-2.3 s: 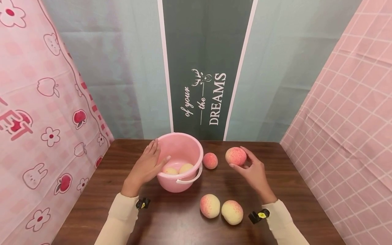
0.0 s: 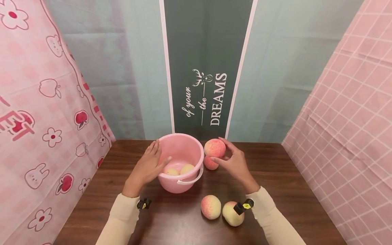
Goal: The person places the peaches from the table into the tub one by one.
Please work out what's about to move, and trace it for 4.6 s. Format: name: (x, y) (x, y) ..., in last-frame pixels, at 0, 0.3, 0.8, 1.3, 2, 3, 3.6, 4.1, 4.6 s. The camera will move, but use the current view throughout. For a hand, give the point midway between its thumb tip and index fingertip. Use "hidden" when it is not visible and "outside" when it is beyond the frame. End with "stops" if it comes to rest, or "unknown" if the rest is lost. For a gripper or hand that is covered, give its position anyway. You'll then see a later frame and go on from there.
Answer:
large pink-yellow peach: (214, 149) (211, 150) (206, 149) (200, 148) (195, 150) (182, 170) stops
right hand: (219, 149) (216, 151) (209, 149) (203, 149) (198, 151) (197, 146) (207, 143) (211, 144) (213, 145)

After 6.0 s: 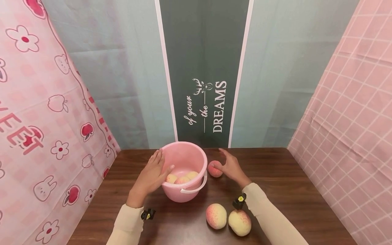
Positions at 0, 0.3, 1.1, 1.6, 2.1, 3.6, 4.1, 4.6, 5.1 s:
small reddish peach: (215, 169) (215, 169) (215, 169) (215, 168) (215, 168) (217, 159) (218, 157) (217, 155) (215, 152)
right hand: (220, 158) (221, 159) (221, 162) (219, 166) (219, 168) (221, 159) (222, 157) (222, 153) (220, 151)

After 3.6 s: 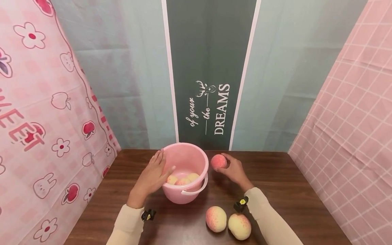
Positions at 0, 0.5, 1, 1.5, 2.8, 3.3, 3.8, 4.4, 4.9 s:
small reddish peach: (219, 162) (220, 160) (219, 157) (217, 154) (207, 149) (203, 150) (200, 149) (195, 150) (181, 169)
right hand: (223, 162) (224, 160) (223, 156) (221, 153) (211, 149) (206, 149) (203, 149) (199, 150) (197, 149)

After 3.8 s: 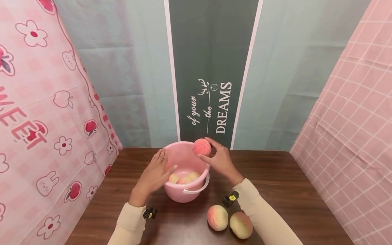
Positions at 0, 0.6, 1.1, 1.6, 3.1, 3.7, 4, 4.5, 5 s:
small reddish peach: (202, 148) (197, 148) (182, 168) stops
right hand: (205, 148) (200, 149) (199, 147) (201, 148) (222, 162) (229, 170) (232, 175) (238, 182) (241, 189)

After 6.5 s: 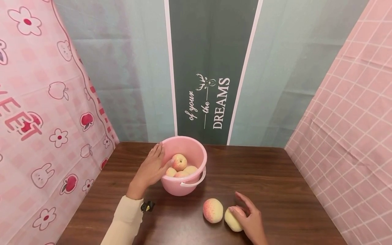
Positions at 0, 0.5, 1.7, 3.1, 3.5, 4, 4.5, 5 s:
large pale yellow peach: (235, 218) (235, 218) (235, 219) (237, 200) (237, 190) (235, 178) (232, 171) (229, 163)
right hand: (238, 203) (237, 208) (237, 216) (240, 197) (241, 187) (239, 176) (236, 168) (231, 160)

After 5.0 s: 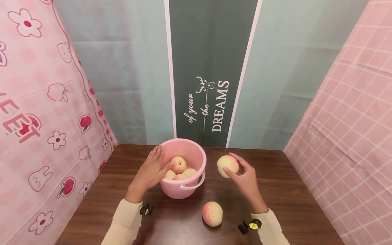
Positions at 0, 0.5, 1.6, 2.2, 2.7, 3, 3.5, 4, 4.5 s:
large pale yellow peach: (228, 166) (221, 155) (205, 149) (195, 151) (194, 152) (189, 162) stops
right hand: (231, 162) (225, 151) (206, 145) (196, 147) (195, 147) (198, 146) (204, 151) (207, 159) (213, 171)

